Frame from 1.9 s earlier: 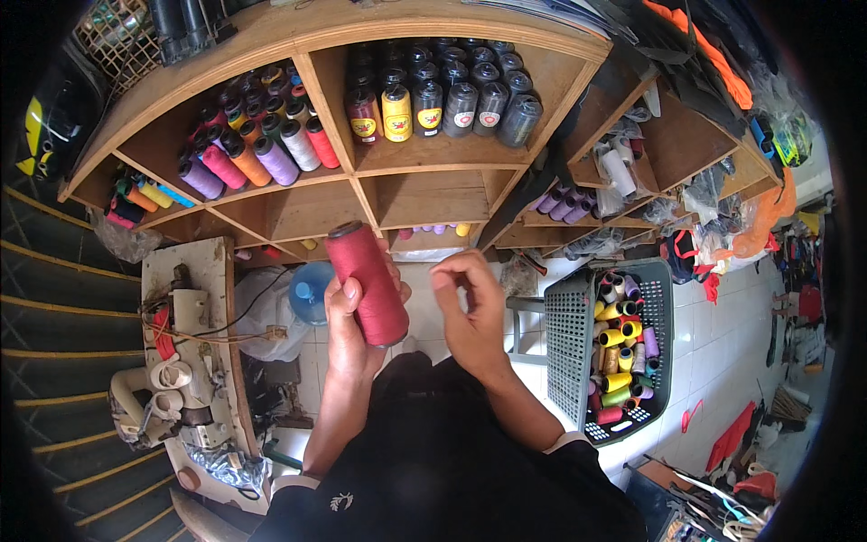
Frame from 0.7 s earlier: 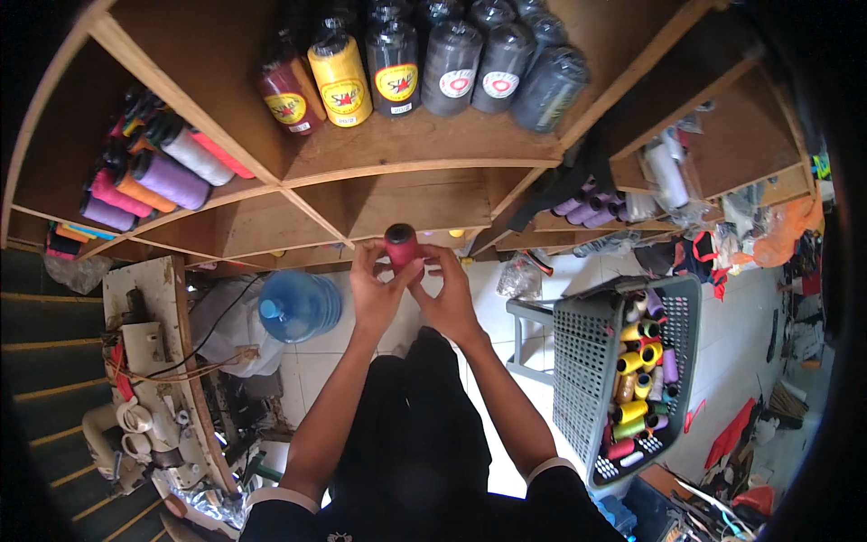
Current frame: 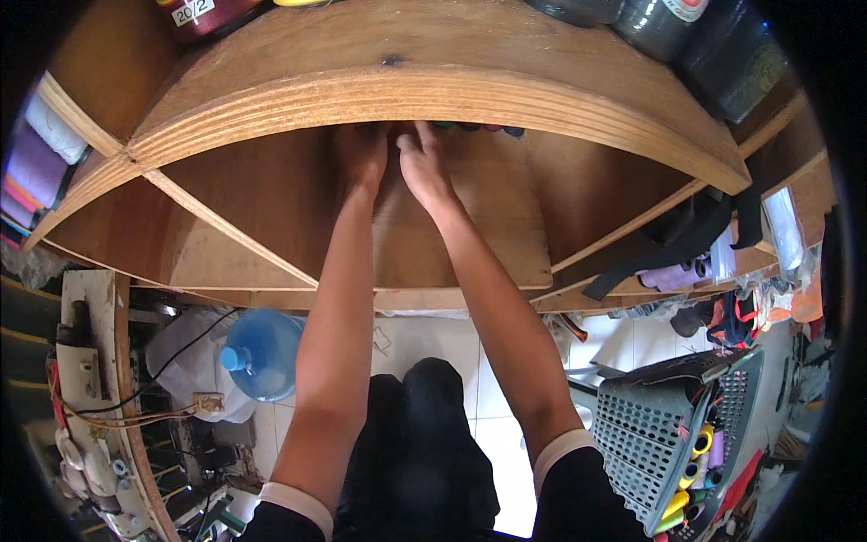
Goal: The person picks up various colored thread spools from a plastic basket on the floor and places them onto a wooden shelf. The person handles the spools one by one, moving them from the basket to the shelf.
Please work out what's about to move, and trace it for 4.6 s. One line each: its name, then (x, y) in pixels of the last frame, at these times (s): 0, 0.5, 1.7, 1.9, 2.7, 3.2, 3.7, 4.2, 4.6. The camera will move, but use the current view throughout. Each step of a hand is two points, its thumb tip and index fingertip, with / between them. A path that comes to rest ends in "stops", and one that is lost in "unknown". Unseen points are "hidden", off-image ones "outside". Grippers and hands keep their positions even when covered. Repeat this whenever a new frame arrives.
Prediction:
tan thread spool: hidden hidden hidden hidden (702, 501) (671, 481) (690, 482) (709, 483) (697, 494)
left hand: (388, 117)/(368, 104) (386, 107)/(370, 97) (442, 481)/(410, 510) (479, 470)/(444, 513) (351, 477)/(331, 462) (377, 503)/(360, 492) (376, 503)/(365, 497) (399, 507)/(387, 501) (379, 526)/(371, 521)
right hand: (400, 139)/(409, 113) (384, 123)/(393, 114) (460, 492)/(452, 474) (502, 510)/(495, 507) (658, 489)/(658, 484) (630, 471)/(635, 464) (688, 475)/(697, 467) (675, 469)/(673, 466) (663, 480)/(674, 472)

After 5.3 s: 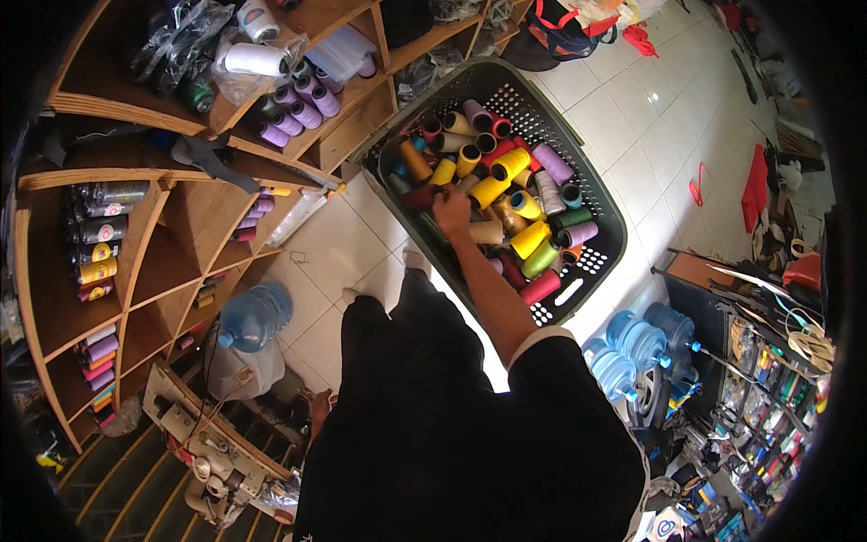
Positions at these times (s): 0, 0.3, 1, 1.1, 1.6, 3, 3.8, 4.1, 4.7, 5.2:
maroon thread spool: (421, 196) (476, 192) (483, 169) (483, 169) (483, 169) (483, 169) hidden hidden hidden hidden
green thread spool: hidden (432, 228) (440, 224) (441, 223) (447, 220) (293, 292) (241, 319) (228, 290) (172, 216) hidden
left hand: (326, 387)/(330, 388) (327, 369)/(329, 369) (328, 392)/(330, 389) (322, 387)/(325, 387) (316, 345)/(319, 347) (319, 324)/(276, 286) (251, 341)/(227, 327) (234, 304)/(214, 299) (180, 223)/(172, 221) (163, 201)/(163, 197)
right hand: (439, 196)/(444, 184) (499, 194)/(496, 192) (435, 225)/(425, 214) (431, 220)/(424, 209) (450, 224)/(449, 202) (307, 304)/(273, 259) (253, 331)/(241, 306) (244, 304)/(233, 288) (185, 215)/(183, 207) (172, 198)/(174, 193)

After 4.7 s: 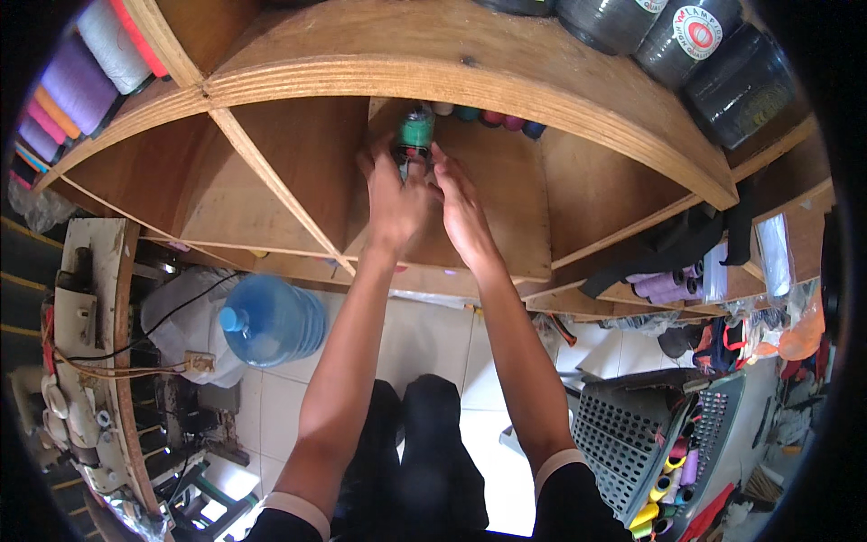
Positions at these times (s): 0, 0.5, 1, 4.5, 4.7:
left hand: (413, 157)/(400, 136) (419, 102)/(403, 97) (411, 112)/(399, 108) (302, 499)/(301, 499) (297, 515)/(294, 515)
right hand: (443, 164)/(434, 147) (411, 115)/(404, 114) (411, 118)/(407, 120) (664, 463)/(661, 469) (585, 469)/(581, 461)

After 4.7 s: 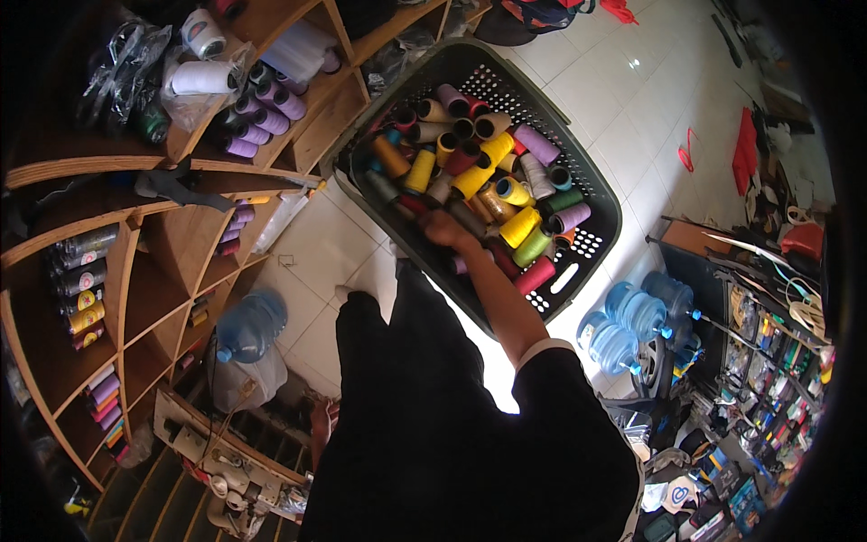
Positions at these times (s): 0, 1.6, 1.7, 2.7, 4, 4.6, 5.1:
bright red thread spool: (415, 206) (419, 220) (423, 219) (213, 335) (218, 353) (290, 266) (318, 298)
left hand: (329, 402)/(335, 404) (300, 356)/(305, 356) (299, 346)/(304, 343) (227, 400)/(223, 302) (200, 402)/(224, 341) outside outside
right hand: (425, 229)/(422, 224) (431, 232)/(435, 234) (438, 232)/(441, 235) (246, 370)/(236, 349) (246, 373)/(236, 354) (291, 279)/(285, 255) (318, 304)/(319, 288)

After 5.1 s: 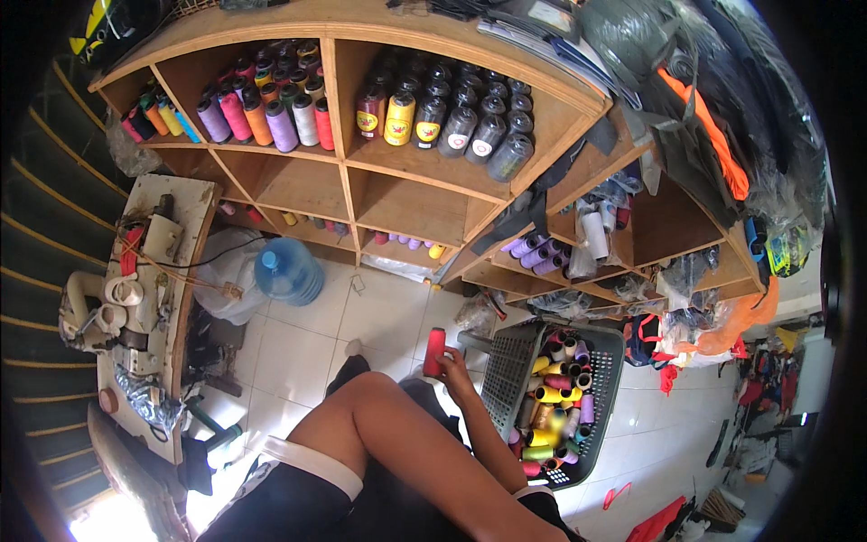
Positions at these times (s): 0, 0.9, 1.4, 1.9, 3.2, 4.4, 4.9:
bright red thread spool: (433, 352) (413, 294) (417, 232) (405, 180) hidden hidden hidden
left hand: outside (393, 481)/(417, 493) (404, 245)/(404, 230) (401, 191)/(399, 178) (465, 168)/(465, 161) (345, 305)/(345, 307) (312, 338)/(311, 340)
right hand: (438, 356)/(440, 349) (411, 301)/(420, 286) (415, 244)/(424, 226) (408, 191)/(415, 181) (465, 169)/(477, 171) (422, 334)/(420, 338) (493, 413)/(493, 413)

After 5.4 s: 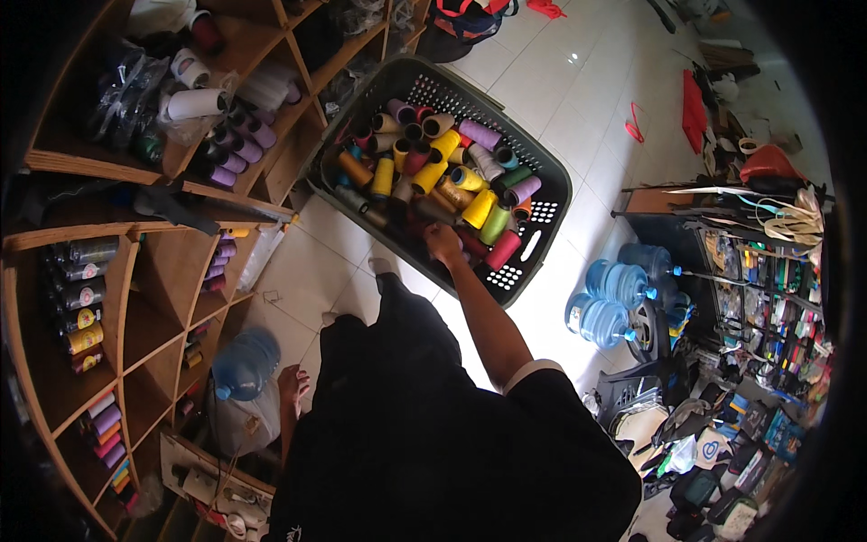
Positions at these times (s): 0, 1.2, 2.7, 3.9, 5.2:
cream thread spool: hidden hidden hidden (330, 206) (162, 421)
left hand: (297, 367)/(299, 366) (320, 377)/(322, 376) (357, 439)/(359, 440) (287, 294)/(288, 278) (171, 440)/(166, 413)
right hand: (424, 233)/(427, 233) (476, 163)/(483, 167) (377, 233)/(377, 223) (354, 241)/(345, 219) (169, 424)/(172, 414)

